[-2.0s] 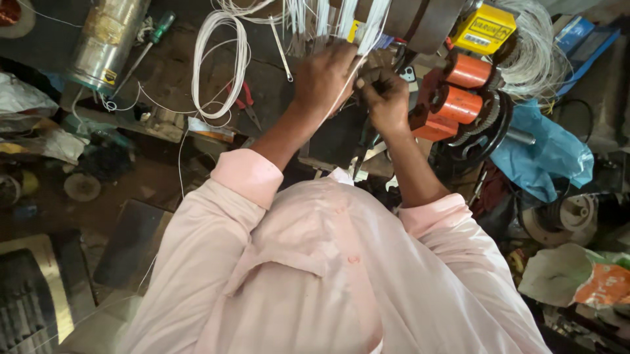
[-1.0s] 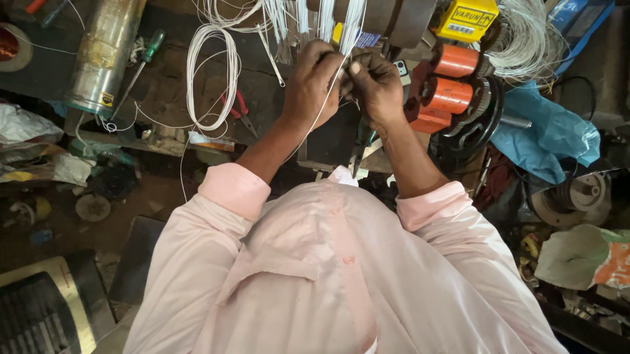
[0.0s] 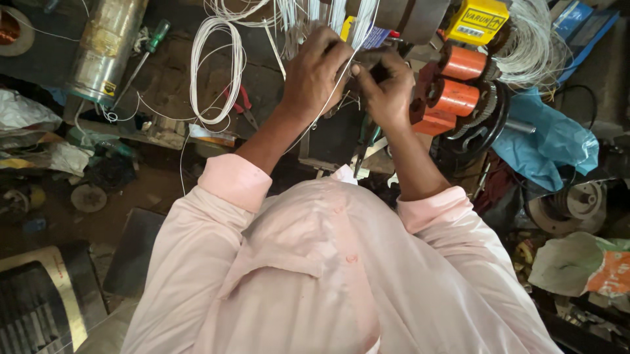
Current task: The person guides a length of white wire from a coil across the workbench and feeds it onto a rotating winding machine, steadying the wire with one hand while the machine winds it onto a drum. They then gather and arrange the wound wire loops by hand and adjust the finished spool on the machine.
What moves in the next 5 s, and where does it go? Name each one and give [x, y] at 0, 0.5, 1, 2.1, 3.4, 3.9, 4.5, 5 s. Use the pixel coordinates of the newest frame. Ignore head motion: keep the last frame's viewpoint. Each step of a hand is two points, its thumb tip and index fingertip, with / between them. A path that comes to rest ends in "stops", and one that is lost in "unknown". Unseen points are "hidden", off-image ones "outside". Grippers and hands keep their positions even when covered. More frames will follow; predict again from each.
stepped winding drum with white wire coils: [369, 20] [368, 23] [371, 29] [370, 23] [370, 23] [378, 19] [356, 40] [364, 26]
short white tie wire: hidden [336, 78] [323, 79] hidden hidden hidden [336, 110] [329, 95]
left hand: [351, 65]/[348, 53] [323, 67]/[321, 63] [300, 70]/[297, 65] [351, 74]/[349, 67] [350, 63]/[348, 58] [343, 70]/[340, 65] [319, 100]/[321, 98] [324, 78]/[325, 69]
right hand: [357, 68]/[362, 61] [370, 56]/[375, 60] [377, 56]/[382, 47] [364, 70]/[367, 65] [362, 74]/[364, 62] [367, 53]/[378, 63] [354, 48]/[363, 48] [332, 95]/[338, 92]

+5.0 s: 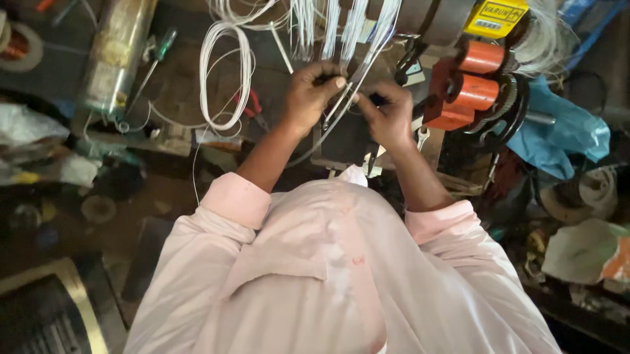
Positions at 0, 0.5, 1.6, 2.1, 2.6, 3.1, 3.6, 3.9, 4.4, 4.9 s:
stepped winding drum with white wire coils: [384, 22] [375, 32] outside outside outside [380, 5] outside [381, 2] [383, 9] [366, 12]
left hand: [344, 76]/[344, 67] [345, 75]/[342, 71] [344, 54]/[344, 54] [338, 58]/[344, 58] [341, 53]/[335, 47] [344, 51]/[339, 46] [327, 53]/[335, 34] [335, 59]/[331, 58] [345, 59]/[351, 64] [337, 59]/[334, 43]
right hand: [353, 93]/[359, 89] [354, 59]/[357, 61] [351, 68]/[354, 49] [354, 74]/[333, 45] [369, 61]/[377, 48] [351, 99]/[372, 62] [362, 64]/[356, 53] [362, 62]/[353, 51] [350, 83]/[351, 81] [348, 74]/[348, 68]

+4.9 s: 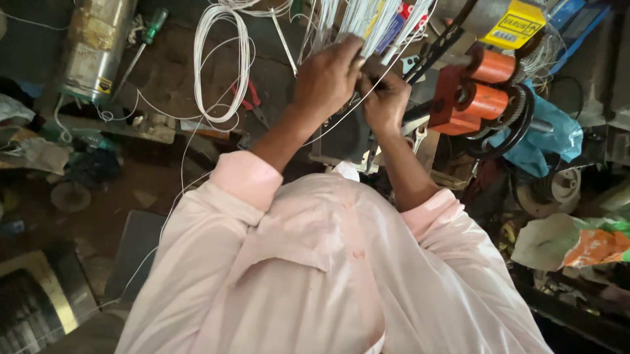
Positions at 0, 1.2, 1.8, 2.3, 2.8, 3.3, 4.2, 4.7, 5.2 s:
stepped winding drum with white wire coils: [389, 16] [383, 15] [380, 14] [368, 24] [378, 15] [383, 8] [384, 6] [382, 9] [383, 11]
left hand: [359, 63]/[358, 46] [357, 61]/[364, 52] [366, 54]/[365, 41] [332, 48]/[332, 44] [356, 63]/[352, 46] [361, 49]/[359, 46] [361, 54]/[362, 43] [364, 60]/[364, 50] [362, 55]/[362, 48]
right hand: [363, 75]/[363, 69] [370, 63]/[372, 61] [380, 63]/[387, 55] [384, 49]/[390, 50] [376, 62]/[386, 62] [374, 71]/[380, 65] [367, 70]/[367, 50] [367, 57]/[374, 53] [375, 67]/[370, 52]

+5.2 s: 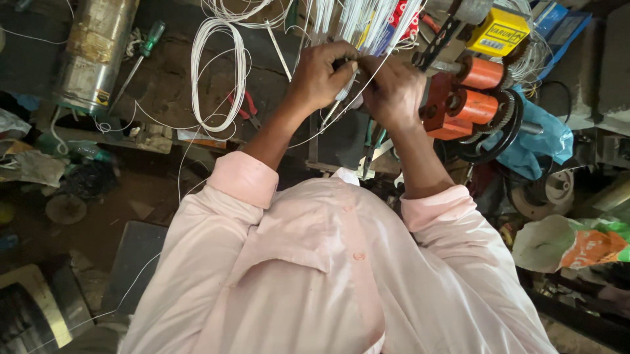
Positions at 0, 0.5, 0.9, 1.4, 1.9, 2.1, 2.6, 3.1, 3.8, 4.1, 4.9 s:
stepped winding drum with white wire coils: [374, 22] [365, 24] [362, 34] [355, 38] [353, 30] [351, 32] [341, 24] [357, 23] [358, 17] [357, 19] [358, 26]
left hand: [354, 64]/[354, 57] [345, 81]/[343, 78] [332, 122]/[338, 119] [333, 88]/[335, 81] [341, 68]/[336, 61] [338, 74]/[334, 65] [310, 79]/[312, 61] [326, 66]/[326, 62] [322, 65]/[326, 71] [321, 67]/[322, 76] [339, 56]/[337, 45]
right hand: [367, 75]/[363, 61] [359, 58]/[370, 55] [354, 58]/[366, 69] [328, 104]/[334, 96] [345, 58]/[350, 66] [333, 59]/[339, 66] [331, 59]/[331, 66] [338, 76]/[340, 64] [341, 66]/[338, 51] [335, 74]/[333, 62] [373, 76]/[391, 67]

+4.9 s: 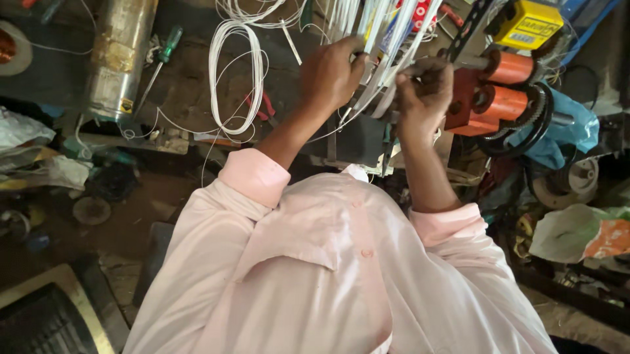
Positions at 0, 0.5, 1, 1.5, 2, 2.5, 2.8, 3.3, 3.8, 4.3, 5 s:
stepped winding drum with white wire coils: [386, 26] [389, 29] [400, 20] [397, 25] [399, 28] [391, 31] [385, 29] [389, 29] stops
left hand: [365, 56]/[362, 46] [364, 63]/[358, 58] [352, 68]/[356, 51] [347, 77]/[348, 54] [361, 72]/[359, 72] [362, 72]/[364, 76] [363, 69]/[364, 73] [361, 65]/[361, 55] [349, 79]/[350, 65] [356, 78]/[354, 78] [349, 84]/[356, 73]
right hand: [400, 75]/[419, 66] [363, 106]/[382, 67] [370, 94]/[375, 69] [374, 92]/[373, 71] [372, 91]/[376, 69] [366, 86]/[369, 78] [371, 85]/[373, 80] [369, 88]/[371, 83] [364, 90]/[369, 86] [363, 87]/[367, 87] [358, 84]/[362, 87]

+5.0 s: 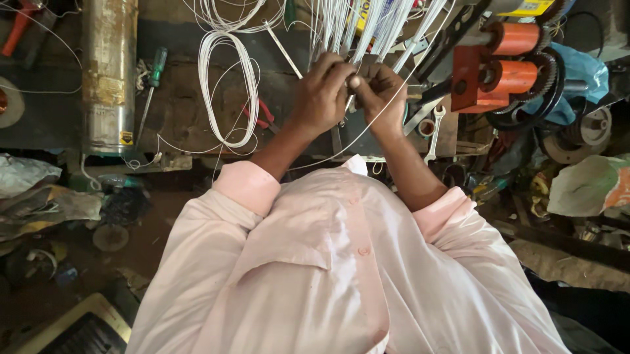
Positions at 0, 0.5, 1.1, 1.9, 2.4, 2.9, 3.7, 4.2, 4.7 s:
stepped winding drum with white wire coils: [379, 24] [372, 25] [370, 26] [368, 14] [360, 16] [363, 14] [368, 25] [367, 26] [371, 29]
left hand: [346, 81]/[352, 69] [351, 72]/[350, 64] [344, 72]/[341, 61] [350, 66]/[347, 58] [349, 68]/[346, 62] [353, 57]/[353, 56] [340, 61]/[335, 58] [352, 93]/[348, 86] [360, 57]/[354, 65]
right hand: [354, 78]/[358, 81] [362, 71]/[363, 72] [361, 68]/[363, 69] [361, 61]/[364, 59] [359, 65]/[356, 54] [361, 68]/[365, 54] [388, 49]/[392, 42] [368, 76]/[365, 76] [370, 97]/[365, 100]

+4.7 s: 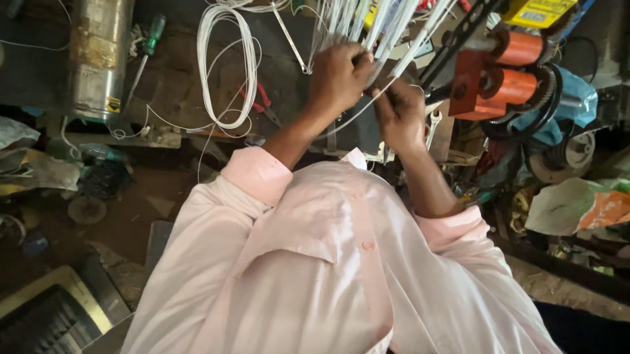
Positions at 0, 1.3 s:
stepped winding drum with white wire coils: [384, 24] [409, 35]
left hand: [368, 51]/[361, 59] [293, 33]/[293, 30]
right hand: [374, 94]/[369, 96] [344, 69]/[347, 64]

